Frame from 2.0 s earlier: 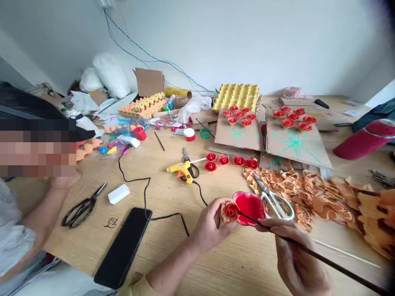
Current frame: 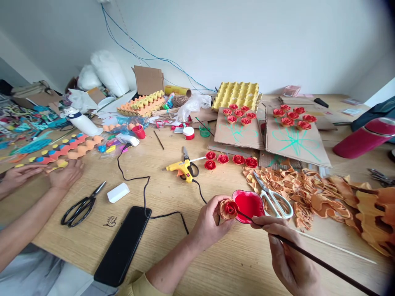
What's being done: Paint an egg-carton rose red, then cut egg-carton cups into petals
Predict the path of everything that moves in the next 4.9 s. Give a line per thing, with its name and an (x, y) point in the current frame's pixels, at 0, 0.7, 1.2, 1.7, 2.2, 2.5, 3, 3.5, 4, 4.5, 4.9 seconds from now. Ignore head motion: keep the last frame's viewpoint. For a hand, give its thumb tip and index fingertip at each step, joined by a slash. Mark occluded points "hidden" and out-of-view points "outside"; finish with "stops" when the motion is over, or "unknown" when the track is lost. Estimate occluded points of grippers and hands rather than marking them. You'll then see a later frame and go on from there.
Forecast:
partly red-painted egg-carton rose: (229, 209) (230, 210) (229, 209) (228, 208) (229, 210) (232, 210) (233, 213) (234, 213) (234, 215) stops
long dark paintbrush: (307, 253) (296, 252) (302, 257) (297, 228) (310, 225) (319, 241) (318, 248) (318, 254) (320, 250) (323, 242) (324, 247)
left hand: (236, 220)/(233, 202) (234, 220)/(232, 202) (234, 219)/(230, 200) (234, 219)/(229, 200) (233, 220)/(232, 202) (235, 222)/(234, 203) (237, 223)/(238, 207) (236, 225)/(238, 207) (238, 226)/(239, 208) (237, 227)/(242, 210) (235, 226)/(242, 211)
right hand: (270, 239)/(262, 232) (269, 239)/(261, 233) (270, 241)/(261, 236) (265, 226)/(258, 220) (272, 226)/(265, 218) (287, 232)/(282, 227) (275, 232)/(268, 228) (274, 236)/(266, 232) (284, 235)/(276, 232) (288, 236)/(281, 233) (281, 235)/(272, 231)

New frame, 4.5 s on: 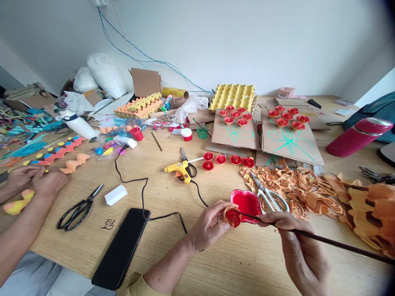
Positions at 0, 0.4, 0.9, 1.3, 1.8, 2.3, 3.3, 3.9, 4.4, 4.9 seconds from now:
partly red-painted egg-carton rose: (233, 216) (232, 216) (232, 217) (234, 221) (231, 216) (233, 215) (226, 208) (213, 208) (204, 218) (209, 219)
long dark paintbrush: (316, 237) (317, 241) (318, 248) (321, 241) (319, 245) (336, 243) (317, 245) (290, 219) (288, 207) (344, 211)
left hand: (234, 225)/(239, 209) (232, 224)/(239, 210) (234, 226)/(240, 211) (236, 229)/(242, 216) (234, 225)/(240, 211) (232, 223)/(238, 209) (229, 218)/(224, 199) (218, 218)/(208, 203) (212, 230)/(199, 210) (217, 226)/(204, 209)
right hand: (283, 232)/(276, 229) (277, 232)/(268, 228) (283, 237)/(273, 234) (282, 233)/(274, 231) (284, 235)/(276, 233) (282, 229)/(274, 225) (288, 234)/(279, 223) (273, 221)/(267, 218) (277, 218)/(273, 217) (313, 212)/(303, 208)

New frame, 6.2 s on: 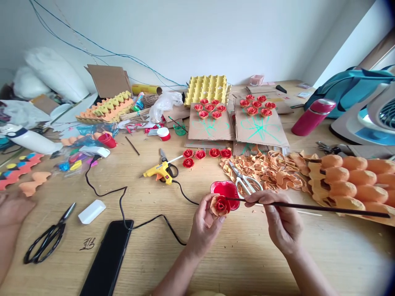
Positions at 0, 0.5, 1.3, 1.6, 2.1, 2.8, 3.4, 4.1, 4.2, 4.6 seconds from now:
partly red-painted egg-carton rose: (220, 206) (223, 210) (220, 209) (219, 210) (217, 210) (219, 211) (213, 205) (209, 207) stops
long dark paintbrush: (305, 207) (300, 210) (303, 206) (302, 219) (298, 217) (301, 221) (297, 215) (262, 198) (264, 197) (291, 200)
left hand: (226, 214)/(218, 197) (225, 221)/(218, 202) (225, 220)/(217, 203) (225, 220)/(217, 202) (223, 219)/(215, 202) (223, 221)/(217, 203) (217, 214)/(210, 198) (219, 214)/(210, 198) (219, 216)/(210, 198) (219, 215)/(212, 201)
right hand: (268, 206)/(261, 204) (262, 208)/(258, 208) (266, 206)/(261, 203) (262, 214)/(255, 212) (261, 215)/(253, 215) (262, 216)/(252, 216) (260, 213)/(252, 212) (246, 207)/(240, 205) (247, 206)/(241, 204) (259, 206)/(254, 203)

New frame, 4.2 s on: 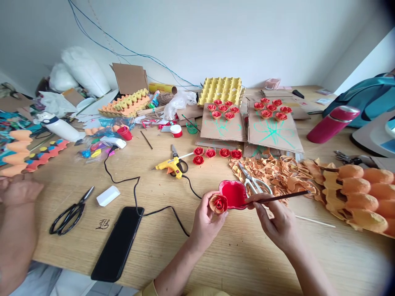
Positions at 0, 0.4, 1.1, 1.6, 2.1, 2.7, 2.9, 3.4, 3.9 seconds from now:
partly red-painted egg-carton rose: (218, 203) (218, 205) (221, 205) (219, 206) (222, 208) stops
long dark paintbrush: (275, 198) (304, 203) (306, 227) (304, 227) (306, 230) (300, 226) (309, 227) (303, 226) (300, 228)
left hand: (227, 212)/(219, 195) (227, 212)/(220, 198) (228, 215)/(222, 197) (231, 216)/(221, 200) (231, 218)/(223, 200) (227, 219)/(231, 201) stops
right hand: (256, 205)/(250, 203) (269, 206)/(264, 202) (264, 218)/(256, 217) (264, 216)/(258, 216) (262, 218)/(254, 217) (259, 218)/(250, 216) (264, 217)/(256, 215) (261, 218)/(252, 215) (259, 221)/(250, 217)

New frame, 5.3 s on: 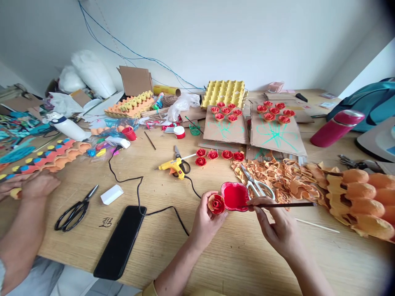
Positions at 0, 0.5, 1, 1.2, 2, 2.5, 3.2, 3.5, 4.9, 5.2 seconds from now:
long dark paintbrush: (276, 206) (287, 201) (307, 237) (298, 235) (297, 242) (301, 245) (304, 245) (293, 247) (288, 249) (281, 248)
left hand: (228, 213)/(218, 195) (228, 213)/(221, 198) (228, 215)/(224, 199) (228, 215)/(224, 199) (228, 212)/(221, 199) (229, 213)/(224, 200) (228, 217)/(221, 201) stops
right hand: (257, 210)/(251, 205) (263, 208)/(257, 206) (261, 220)/(253, 219) (258, 222)/(250, 217) (256, 225)/(246, 221) (257, 224)/(248, 221) (259, 225)/(251, 221) (256, 229)/(246, 226) (252, 232)/(241, 227) (253, 233)/(243, 226)

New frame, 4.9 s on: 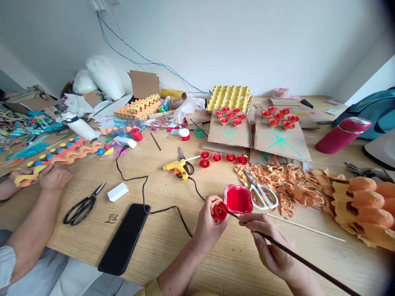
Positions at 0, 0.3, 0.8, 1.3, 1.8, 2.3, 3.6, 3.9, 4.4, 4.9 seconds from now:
partly red-painted egg-carton rose: (218, 210) (220, 211) (219, 211) (214, 206) (215, 207) (219, 210) (223, 212) (227, 210) (224, 205) (223, 204)
long dark paintbrush: (291, 252) (284, 252) (279, 250) (277, 250) (291, 247) (308, 239) (306, 232) (315, 223) (298, 214) (282, 209)
left hand: (227, 214)/(222, 204) (228, 216)/(224, 206) (227, 216)/(222, 204) (227, 213)/(219, 200) (228, 215)/(220, 202) (229, 219)/(222, 203) (229, 216)/(225, 205) (232, 214)/(230, 201) (232, 208)/(226, 196) (232, 208)/(225, 197)
right hand: (254, 235)/(244, 229) (255, 235)/(246, 228) (256, 235)/(247, 228) (254, 240)/(246, 234) (262, 233)/(252, 229) (264, 222)/(257, 218) (264, 226)/(257, 223) (275, 220)/(269, 217) (270, 211)/(262, 205) (262, 210)/(254, 206)

